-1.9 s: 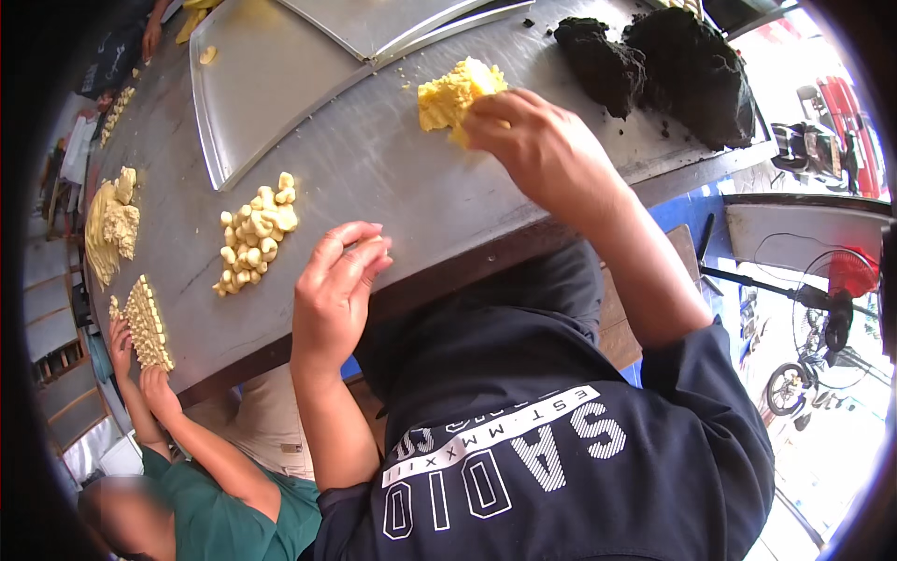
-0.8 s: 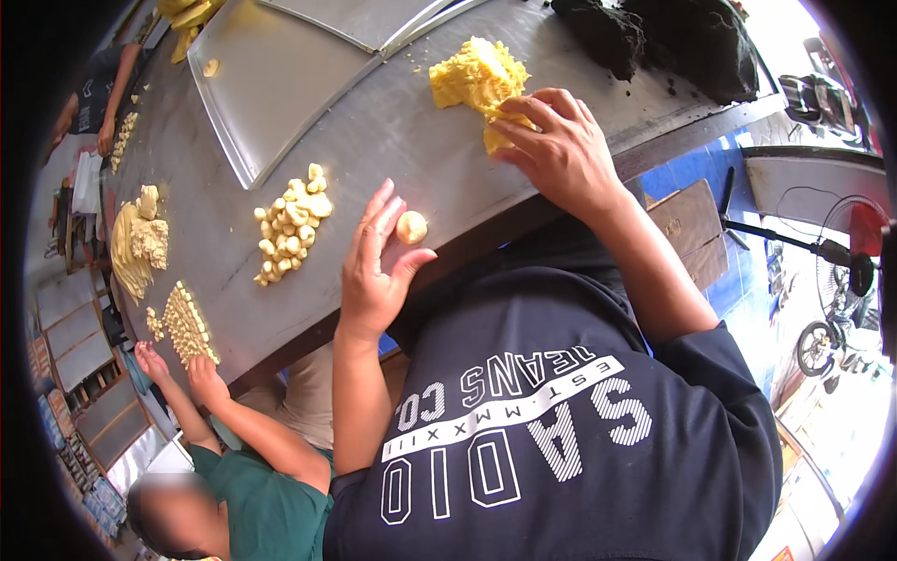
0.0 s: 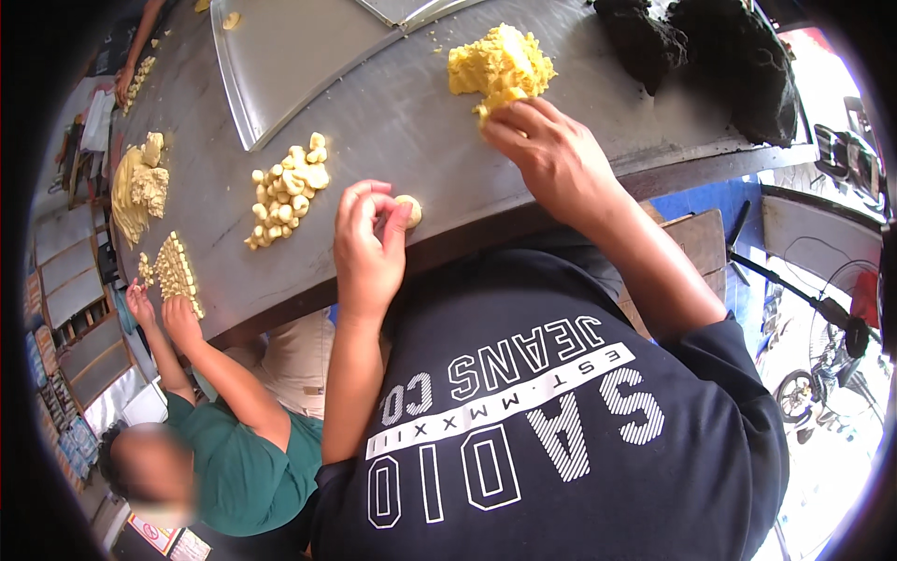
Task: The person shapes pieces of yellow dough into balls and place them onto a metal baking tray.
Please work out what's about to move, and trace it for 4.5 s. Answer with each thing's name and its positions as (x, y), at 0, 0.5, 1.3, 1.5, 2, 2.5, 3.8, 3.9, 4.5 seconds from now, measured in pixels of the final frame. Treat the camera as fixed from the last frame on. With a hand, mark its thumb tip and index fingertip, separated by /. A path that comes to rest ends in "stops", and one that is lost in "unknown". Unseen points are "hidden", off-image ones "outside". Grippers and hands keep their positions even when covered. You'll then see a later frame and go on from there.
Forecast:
filled pale dough ball: (406, 210) (417, 208) outside outside outside outside hidden hidden hidden
pale dough piece: hidden hidden hidden (316, 163) (393, 186) (393, 186) (392, 181) (395, 185) (407, 186)
small flat dough scrap: (231, 21) (231, 21) (231, 21) (231, 21) (231, 21) (239, 24) (318, 177) (318, 177) hidden
lump of yellow filling: (489, 126) (509, 127) (497, 139) (500, 120) (528, 141) (513, 142) (518, 131) (516, 130) (512, 143)
left hand: (406, 206)/(393, 204) (421, 165)/(406, 170) (324, 162)/(316, 149) (334, 173)/(322, 159) (329, 138)/(326, 121) (237, 34)/(229, 13) (396, 191)/(382, 168) (399, 195)/(383, 169) (430, 136)/(409, 149)
right hand: (507, 150)/(500, 143) (498, 159)/(489, 136) (513, 164)/(507, 154) (516, 148)/(502, 131) (527, 153)/(532, 130) (516, 162)/(514, 137) (525, 147)/(525, 130) (522, 144)/(522, 129) (508, 167)/(509, 147)

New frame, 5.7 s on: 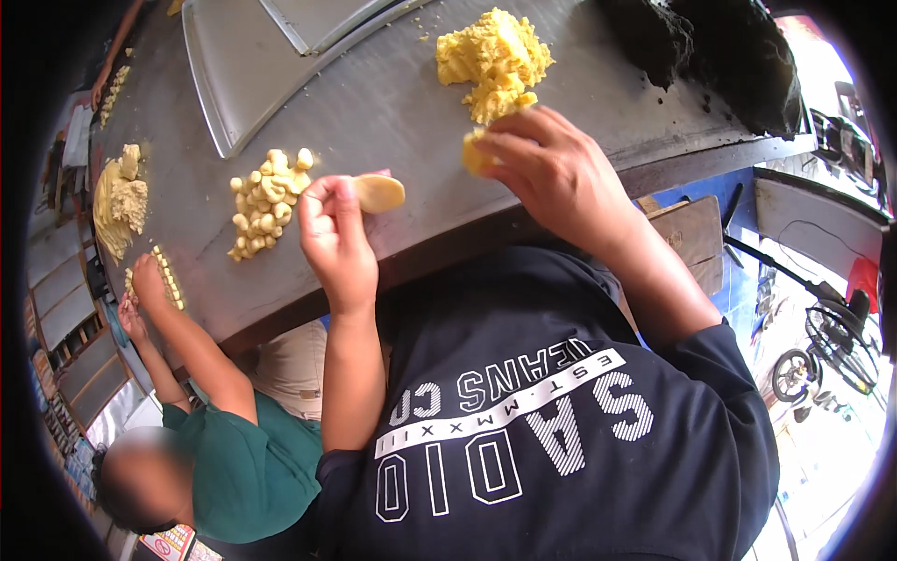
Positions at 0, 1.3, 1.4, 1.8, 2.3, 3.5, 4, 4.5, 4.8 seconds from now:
pale dough piece: (377, 194) (387, 172) (399, 171) (409, 185) (416, 215) (398, 218) (414, 231) (420, 230) (342, 217)
lump of yellow filling: (476, 151) (464, 148) (470, 161) (419, 189) (416, 211) (405, 219) (414, 227) (420, 228) hidden
left hand: (347, 184)/(350, 174) (361, 175)/(361, 153) (369, 172)/(369, 147) (404, 186)/(397, 155) (468, 222)/(427, 201) (385, 194)/(410, 199) (477, 242)/(428, 211) (483, 240)/(428, 226) (391, 202)/(363, 212)
right hand: (492, 175)/(479, 144) (492, 173)/(475, 152) (491, 186)/(475, 167) (452, 212)/(434, 194) (453, 251)/(431, 233) (460, 178)/(450, 165) (453, 217)/(444, 207) (461, 162)/(452, 128) (509, 133)/(496, 122)

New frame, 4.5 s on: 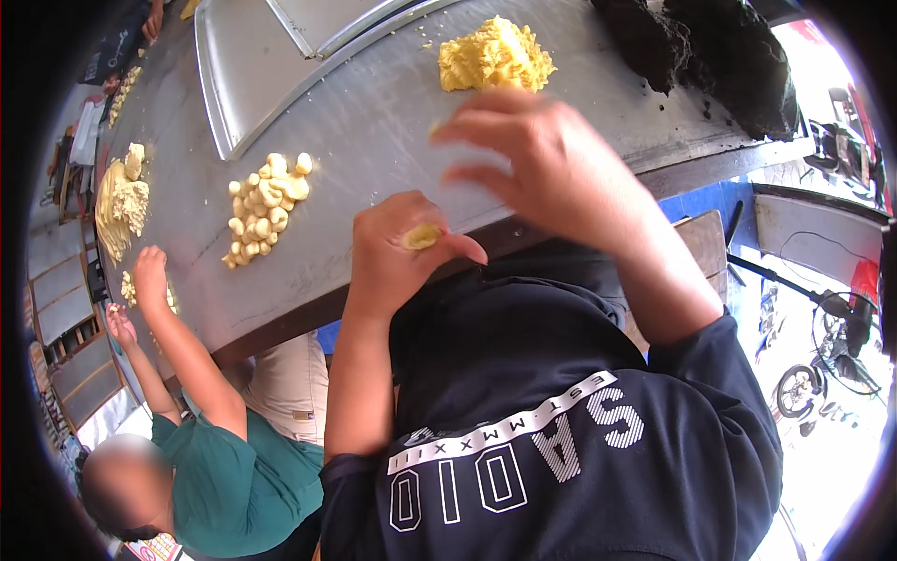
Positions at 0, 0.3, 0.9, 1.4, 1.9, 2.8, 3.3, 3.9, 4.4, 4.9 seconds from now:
pale dough piece: (421, 237) (338, 220) (410, 196) (402, 218) (398, 219) (392, 222) (395, 221) outside stops
pale dough piece: hidden hidden hidden hidden hidden hidden hidden (326, 177) (369, 206) (366, 206)
lump of yellow filling: hidden (500, 135) (484, 139) (489, 143) (502, 127) (486, 134) (511, 135) (536, 132) (515, 142) (532, 123)
left hand: (486, 250)/(429, 235) (391, 205)/(361, 216) (429, 207)/(430, 196) (404, 217)/(402, 163) (415, 215)/(392, 167) (395, 214)/(379, 219) (393, 207)/(375, 202) (332, 185)/(322, 179) (380, 219)/(368, 193) (419, 96)/(400, 122)
right hand: (465, 164)/(456, 128) (514, 139)/(501, 127) (504, 154)/(497, 147) (516, 140)/(500, 126) (517, 156)/(503, 140) (516, 144)/(498, 136) (520, 161)/(509, 148) (532, 155)/(527, 123) (507, 146)/(517, 124) (529, 132)/(535, 119)

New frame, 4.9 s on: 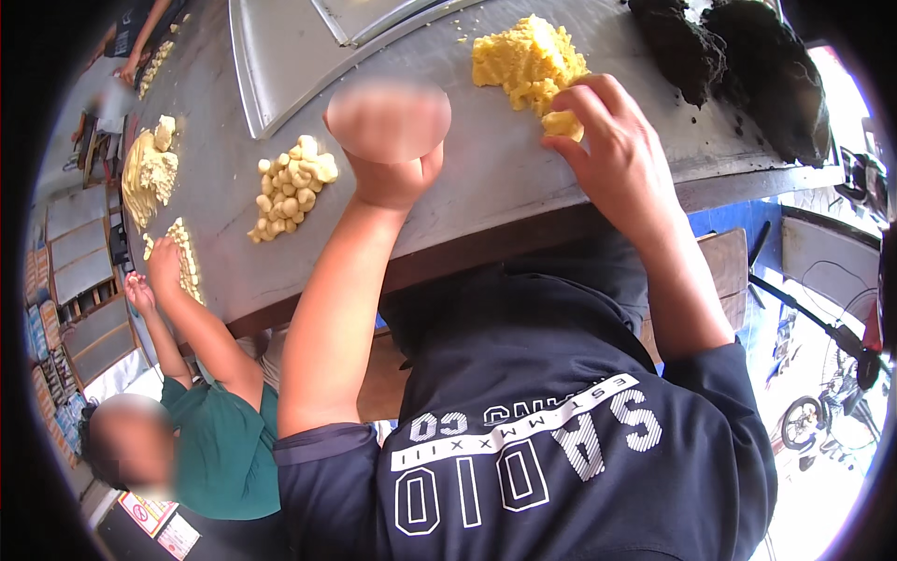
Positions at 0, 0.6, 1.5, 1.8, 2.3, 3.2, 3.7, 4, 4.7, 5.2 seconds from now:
pale dough piece: (393, 193) (390, 193) (424, 190) (446, 219) (430, 194) (453, 228) (423, 214) (402, 205) (435, 193) (431, 207)
lump of yellow filling: (562, 125) (561, 142) (431, 186) (447, 215) (433, 193) (453, 225) hidden hidden hidden hidden
lump of yellow filling: hidden hidden hidden hidden hidden hidden hidden (534, 121) (539, 124) (516, 136)
left hand: (451, 91)/(431, 114) (364, 161)/(356, 155) (452, 183)/(438, 176) (499, 243)/(456, 201) (419, 167)/(443, 180) (501, 250)/(475, 217) (478, 208)/(446, 215) (450, 201)/(429, 223) (436, 187)/(425, 138) (430, 206)/(421, 166)
right hand: (559, 133)/(566, 122) (553, 155)/(557, 133) (461, 217)/(446, 194) (470, 222)/(450, 188) (567, 131)/(560, 116) (472, 219)/(464, 170) (532, 122)/(521, 114) (563, 129)/(545, 127) (568, 138)/(555, 130) (537, 157)/(541, 150)

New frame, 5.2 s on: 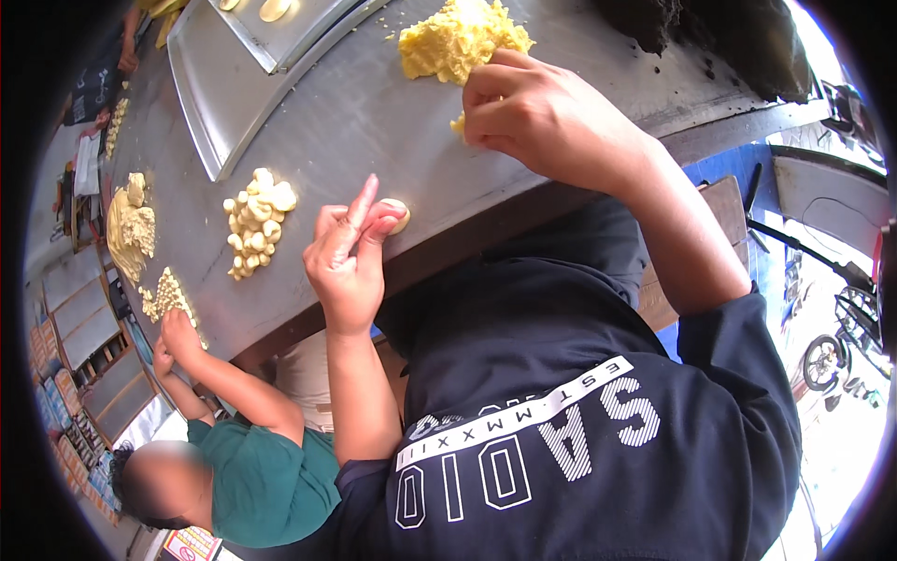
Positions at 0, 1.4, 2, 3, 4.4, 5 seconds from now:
pale dough piece: hidden hidden hidden (390, 195) hidden (368, 211)
lump of yellow filling: (462, 126) (499, 105) (494, 82) (499, 119) (519, 107) (513, 118)
left hand: (392, 216)/(373, 179) (379, 196)/(367, 193) (291, 235)/(255, 240) (396, 210)/(383, 185) (417, 92)/(399, 114) (344, 208)/(336, 205)
right hand: (489, 143)/(492, 135) (519, 134)/(500, 117) (513, 95)/(494, 87) (503, 139)/(507, 121) (506, 116)/(509, 98) (519, 135)/(511, 119)

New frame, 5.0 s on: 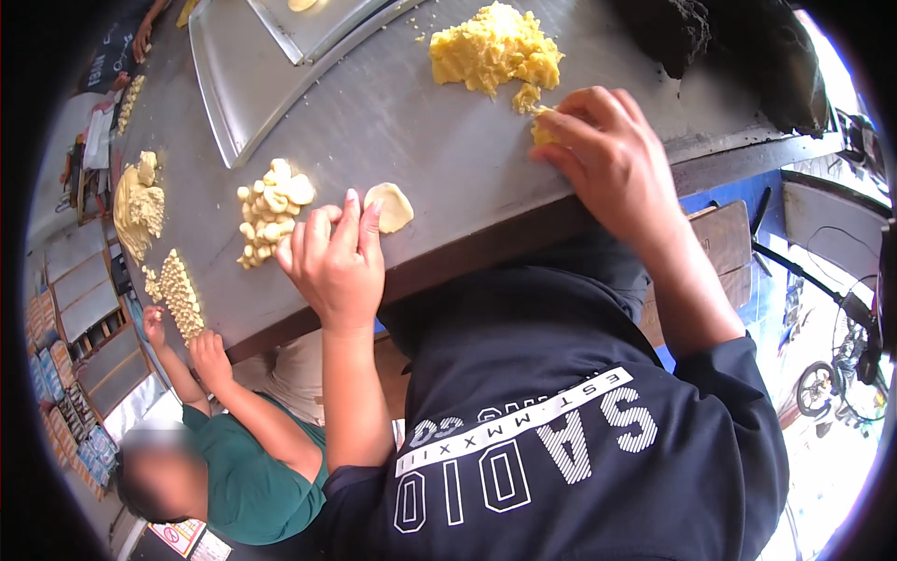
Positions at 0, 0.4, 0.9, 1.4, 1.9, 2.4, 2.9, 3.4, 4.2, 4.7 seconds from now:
pale dough piece: (388, 208) (399, 179) (405, 206) (421, 238) (394, 214) (412, 218) (437, 246) (422, 227) (400, 199) (417, 204)
lump of yellow filling: (544, 132) (462, 176) (411, 211) (421, 238) (397, 212) (411, 216) (436, 242) hidden hidden hidden
left hand: (365, 203)/(357, 199) (368, 180)/(362, 157) (444, 200)/(414, 185) (491, 258)/(430, 217) (367, 192)/(402, 203) (469, 231)/(428, 205) (498, 278)/(439, 238) (452, 225)/(426, 228) (416, 213)/(413, 196) (417, 208)/(410, 156)
right hand: (548, 149)/(542, 132) (489, 195)/(465, 166) (444, 233)/(431, 224) (433, 226)/(406, 193) (538, 122)/(540, 113) (558, 108)/(552, 97) (446, 240)/(429, 175) (543, 78)/(534, 54) (528, 138)/(504, 122) (515, 140)/(506, 135)

